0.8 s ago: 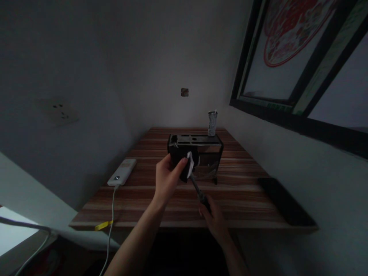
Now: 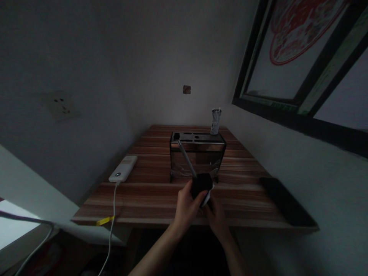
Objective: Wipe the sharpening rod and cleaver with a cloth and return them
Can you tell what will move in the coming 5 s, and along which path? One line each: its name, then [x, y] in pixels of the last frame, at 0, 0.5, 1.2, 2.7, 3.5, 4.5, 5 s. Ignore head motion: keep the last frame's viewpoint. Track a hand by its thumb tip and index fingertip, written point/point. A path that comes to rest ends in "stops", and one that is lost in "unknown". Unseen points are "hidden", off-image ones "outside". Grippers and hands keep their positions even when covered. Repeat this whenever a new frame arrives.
black and white cloth: [202, 186] [200, 186] [180, 157] [200, 185] [198, 184] [171, 144] [185, 157]
sharpening rod with black handle: [193, 170] [191, 172] [192, 180] [191, 170] [189, 171] [191, 177] [195, 180]
left hand: [204, 191]/[202, 182] [204, 189]/[200, 184] [185, 158]/[181, 154] [203, 188]/[201, 181] [201, 186]/[198, 182] [171, 141]/[171, 142] [187, 157]/[185, 156]

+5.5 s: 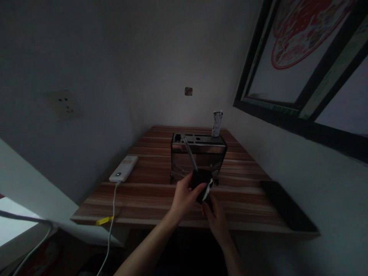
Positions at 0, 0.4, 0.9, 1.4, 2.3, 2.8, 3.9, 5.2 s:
black and white cloth: [202, 182] [203, 187] [200, 186] [188, 164] [181, 153] [197, 177] [199, 183] [201, 175]
sharpening rod with black handle: [195, 166] [195, 172] [191, 171] [196, 185] [193, 179] [189, 162] [192, 169] [194, 159]
left hand: [205, 184]/[203, 178] [206, 191]/[203, 182] [204, 190]/[200, 182] [191, 166]/[187, 161] [184, 155]/[182, 152] [200, 179]/[197, 173] [202, 185]/[199, 180] [203, 176]/[201, 173]

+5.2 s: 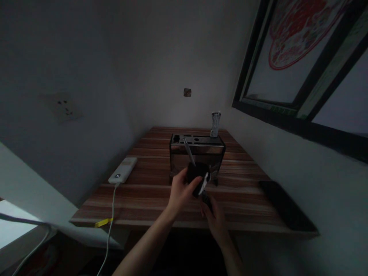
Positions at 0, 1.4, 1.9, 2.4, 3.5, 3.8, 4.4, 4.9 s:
black and white cloth: [199, 176] [189, 168] [170, 148] [142, 143] [188, 194] [188, 196] stops
sharpening rod with black handle: [193, 159] [197, 188] [190, 180] [192, 175] [217, 123] [221, 107] [203, 94] [207, 97]
left hand: [201, 177]/[198, 174] [192, 171]/[189, 167] [173, 149]/[170, 146] [141, 139]/[142, 138] [190, 193]/[193, 193] [190, 195]/[194, 193] stops
right hand: [202, 202]/[200, 198] [200, 204]/[200, 200] [200, 205]/[200, 198] [199, 205]/[199, 199] [243, 137]/[246, 134] [253, 82]/[253, 84] [206, 51]/[223, 54] [208, 69]/[220, 64]

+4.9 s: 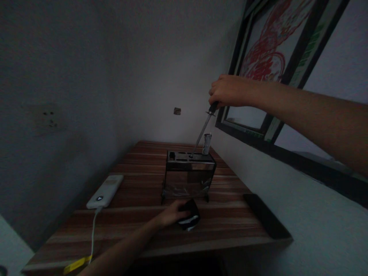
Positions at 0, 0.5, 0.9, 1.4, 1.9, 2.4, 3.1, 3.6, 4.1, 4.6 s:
sharpening rod with black handle: [206, 124] [201, 124] [196, 129] [195, 139] [192, 150] [190, 153] stops
left hand: [192, 215]/[194, 211] [193, 215]/[194, 211] [192, 215]/[194, 211] [192, 216]/[194, 211] [193, 216]/[194, 211] [193, 215]/[194, 211] [193, 215]/[194, 211] [192, 214]/[194, 206] [190, 207]/[193, 199] [192, 207]/[193, 199]
right hand: [208, 106]/[216, 103] [204, 107]/[208, 104] [196, 107]/[200, 106] [195, 123]/[199, 125] [191, 144]/[194, 146] [191, 149]/[193, 151] [190, 149]/[191, 151] [189, 149]/[190, 151] [195, 148]/[192, 151] [201, 197]/[199, 196]

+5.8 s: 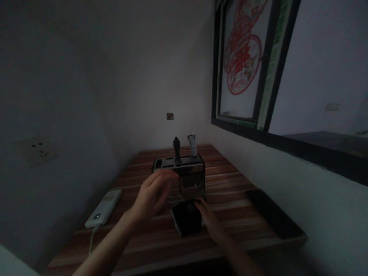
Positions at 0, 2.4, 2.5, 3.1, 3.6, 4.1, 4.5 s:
black and white cloth: [187, 218] [189, 221] [189, 221] [187, 221] [189, 217] [193, 212] [196, 215]
steel cleaver: [193, 148] [184, 137] [183, 132] [177, 115] [158, 196] [165, 197] [175, 198]
left hand: [169, 184]/[179, 178] [186, 111]/[187, 112] [176, 106]/[177, 107] [154, 137]/[144, 145] [172, 231]/[166, 237] [168, 232]/[165, 237] [170, 232]/[170, 230]
right hand: [195, 201]/[193, 201] [192, 210]/[194, 202] [192, 210]/[194, 202] [190, 210]/[192, 204] [188, 207]/[190, 203] [190, 202]/[193, 195] [190, 202]/[192, 195]

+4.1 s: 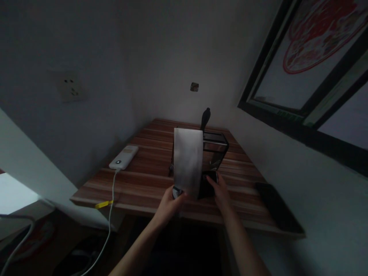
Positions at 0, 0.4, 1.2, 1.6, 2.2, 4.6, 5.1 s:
black and white cloth: [208, 185] [210, 188] [211, 188] [223, 188] [195, 184] [189, 200] [184, 202]
steel cleaver: [187, 165] [197, 168] [198, 174] [197, 174] [209, 164] [207, 173] hidden
left hand: [188, 194]/[183, 197] [189, 195]/[188, 193] [181, 198]/[179, 193] [182, 197]/[179, 194] [182, 202]/[183, 192] [183, 205]/[187, 199] unknown
right hand: [208, 176]/[210, 171] [207, 176]/[209, 171] [208, 176]/[210, 170] [229, 182]/[234, 178] [193, 200]/[180, 188] [197, 215]/[187, 207] [187, 222]/[180, 204]

